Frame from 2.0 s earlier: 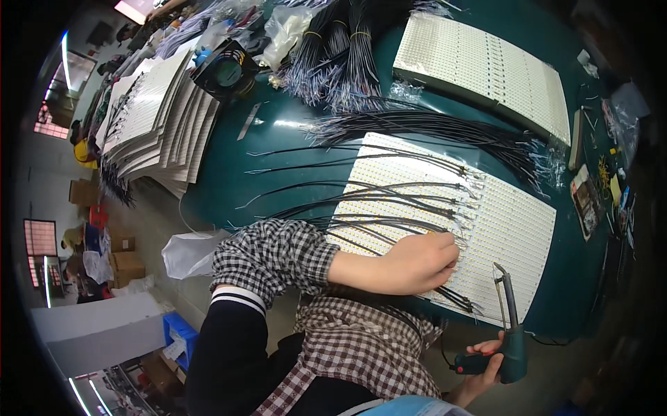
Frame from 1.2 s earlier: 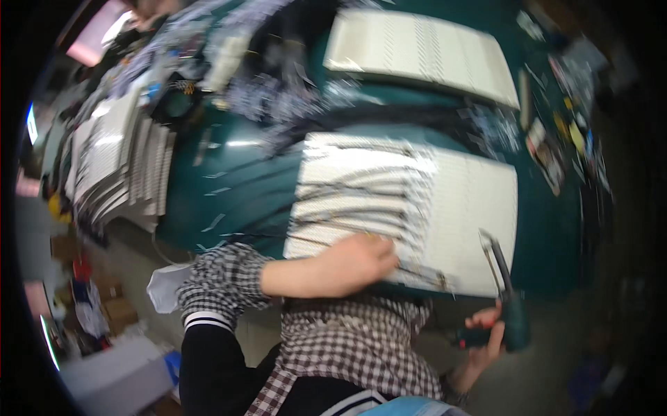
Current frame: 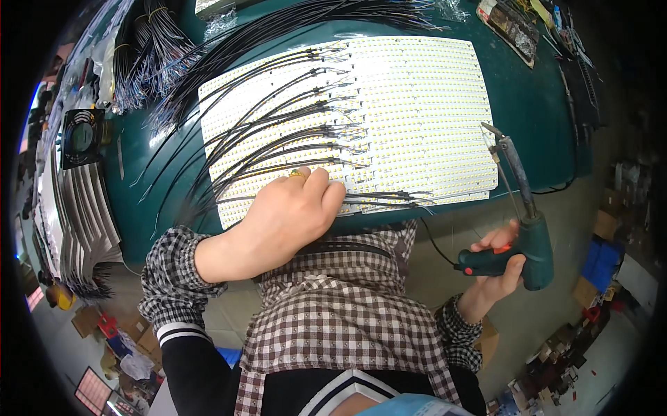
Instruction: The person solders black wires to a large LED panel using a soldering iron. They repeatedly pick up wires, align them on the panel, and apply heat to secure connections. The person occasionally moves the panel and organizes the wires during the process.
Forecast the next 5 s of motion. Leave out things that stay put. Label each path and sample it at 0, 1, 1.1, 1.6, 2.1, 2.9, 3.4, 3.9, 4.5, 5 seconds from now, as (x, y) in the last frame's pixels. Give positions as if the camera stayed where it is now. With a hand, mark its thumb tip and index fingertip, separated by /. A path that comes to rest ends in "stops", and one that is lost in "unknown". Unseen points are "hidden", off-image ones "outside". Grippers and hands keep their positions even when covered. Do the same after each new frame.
green soldering gun: (533, 237) (538, 232) (539, 233) (536, 236) (520, 237) (467, 259) (460, 255) (458, 254) (464, 253) (473, 253)
black cable with stripped ends: (292, 200) (268, 144) (265, 177) (270, 190) (250, 202) stops
black cable with stripped ends: (294, 203) (287, 148) stops
black cable with stripped ends: (296, 205) (290, 149) stops
left hand: (311, 211)/(326, 193) (273, 151)/(283, 143) (270, 179)/(284, 170) (380, 182)/(382, 171) (342, 180)/(341, 174) (349, 187)/(345, 180) stops
right hand: (521, 261)/(512, 217) (528, 256)/(518, 216) (530, 256)/(519, 216) (524, 261)/(515, 219) (508, 263)/(498, 222) (445, 289)/(448, 258) (432, 284)/(445, 250) (428, 282)/(443, 250) (446, 279)/(439, 259) (455, 278)/(454, 242)

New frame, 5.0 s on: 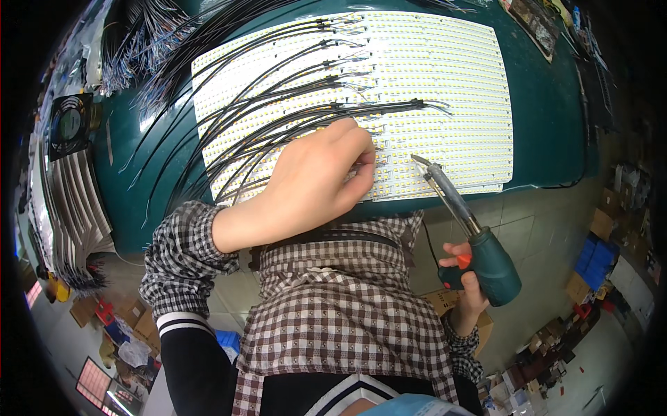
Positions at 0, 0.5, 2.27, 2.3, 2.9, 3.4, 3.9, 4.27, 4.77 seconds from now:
green soldering gun: (485, 249) (476, 250) (526, 238) (527, 239) (526, 240) (511, 251) (475, 258) (469, 258) (463, 256)
black cable with stripped ends: (292, 127) (292, 127) (300, 121) (299, 120) (247, 173) (251, 188) stops
left hand: (364, 170)/(361, 162) (364, 168)/(362, 163) (417, 129)/(419, 113) (422, 117)/(421, 103) (358, 173)/(367, 170) (362, 177)/(360, 173) (362, 181)/(359, 180) stops
right hand: (466, 275)/(465, 235) (457, 278)/(452, 254) (512, 264)/(503, 223) (513, 265)/(505, 223) (518, 268)/(504, 226) (497, 281)/(490, 235) (455, 289)/(455, 248) (441, 285)/(450, 253) (433, 282)/(449, 250)

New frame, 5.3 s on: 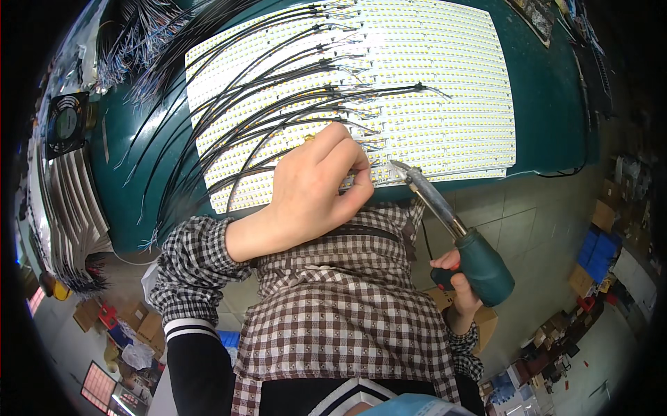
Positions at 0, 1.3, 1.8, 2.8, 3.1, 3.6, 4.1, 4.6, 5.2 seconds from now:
green soldering gun: (473, 248) (474, 248) (471, 248) (467, 247) (474, 248) (499, 237) (523, 240) (513, 244) (491, 258)
black cable with stripped ends: hidden (246, 174) (246, 174) (244, 174) (245, 174) (244, 177) (243, 182) stops
black cable with stripped ends: (292, 113) (292, 113) (292, 113) (292, 113) (292, 113) (292, 113) (283, 109) (247, 185) (245, 188)
right hand: (451, 276)/(449, 252) (455, 278)/(450, 247) (452, 278)/(449, 245) (448, 273)/(443, 257) (454, 278)/(450, 244) (482, 268)/(475, 228) (510, 266)/(502, 226) (498, 272)/(488, 233) (472, 286)/(469, 248)

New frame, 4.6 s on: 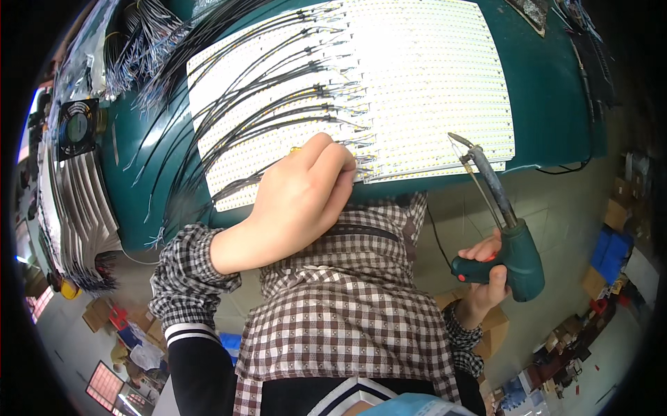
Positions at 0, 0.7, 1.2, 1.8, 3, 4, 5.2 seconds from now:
green soldering gun: (516, 241) (492, 256) (470, 257) (467, 256) (471, 255) (483, 252) (474, 256)
right hand: (499, 271)/(490, 231) (472, 286)/(471, 247) (441, 287)/(451, 255) (435, 284)/(449, 252) (450, 283)/(447, 256) (461, 280)/(463, 238) (456, 283)/(449, 253)

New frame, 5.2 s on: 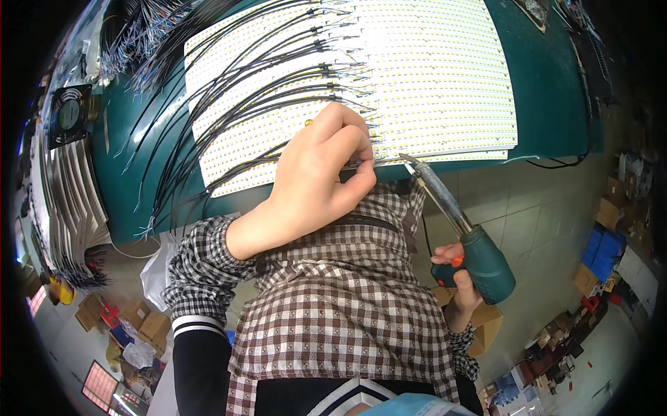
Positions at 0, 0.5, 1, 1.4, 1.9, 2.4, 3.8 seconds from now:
green soldering gun: (477, 245) (473, 245) (471, 244) (470, 243) (468, 244) (476, 244) (574, 123)
black cable with stripped ends: (241, 171) (240, 171) (240, 171) (240, 171) (242, 170) (242, 171) (222, 187)
right hand: (460, 273)/(451, 243) (456, 274)/(448, 252) (453, 272)/(446, 252) (450, 271)/(445, 252) (449, 270)/(444, 249) (456, 273)/(453, 236) (586, 133)/(560, 107)

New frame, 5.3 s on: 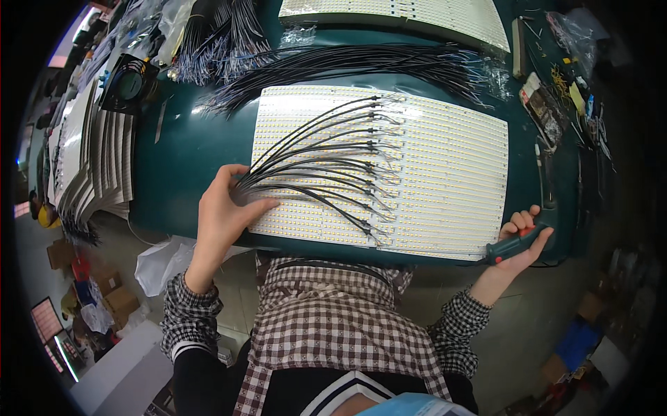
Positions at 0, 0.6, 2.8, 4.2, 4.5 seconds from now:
green soldering gun: (542, 224) (530, 211) (552, 236) (534, 203) (562, 177)
large white LED panel: (386, 172) (381, 171) (428, 197) (384, 171) (383, 175)
left hand: (270, 201)/(244, 171) (259, 189)/(244, 171) (274, 83)/(320, 71) (277, 121)/(277, 98) (384, 122)/(377, 117)
right hand: (551, 231)/(534, 207) (537, 217)/(519, 195) (556, 243)/(549, 220) (535, 216)/(516, 193) (565, 188)/(542, 166)

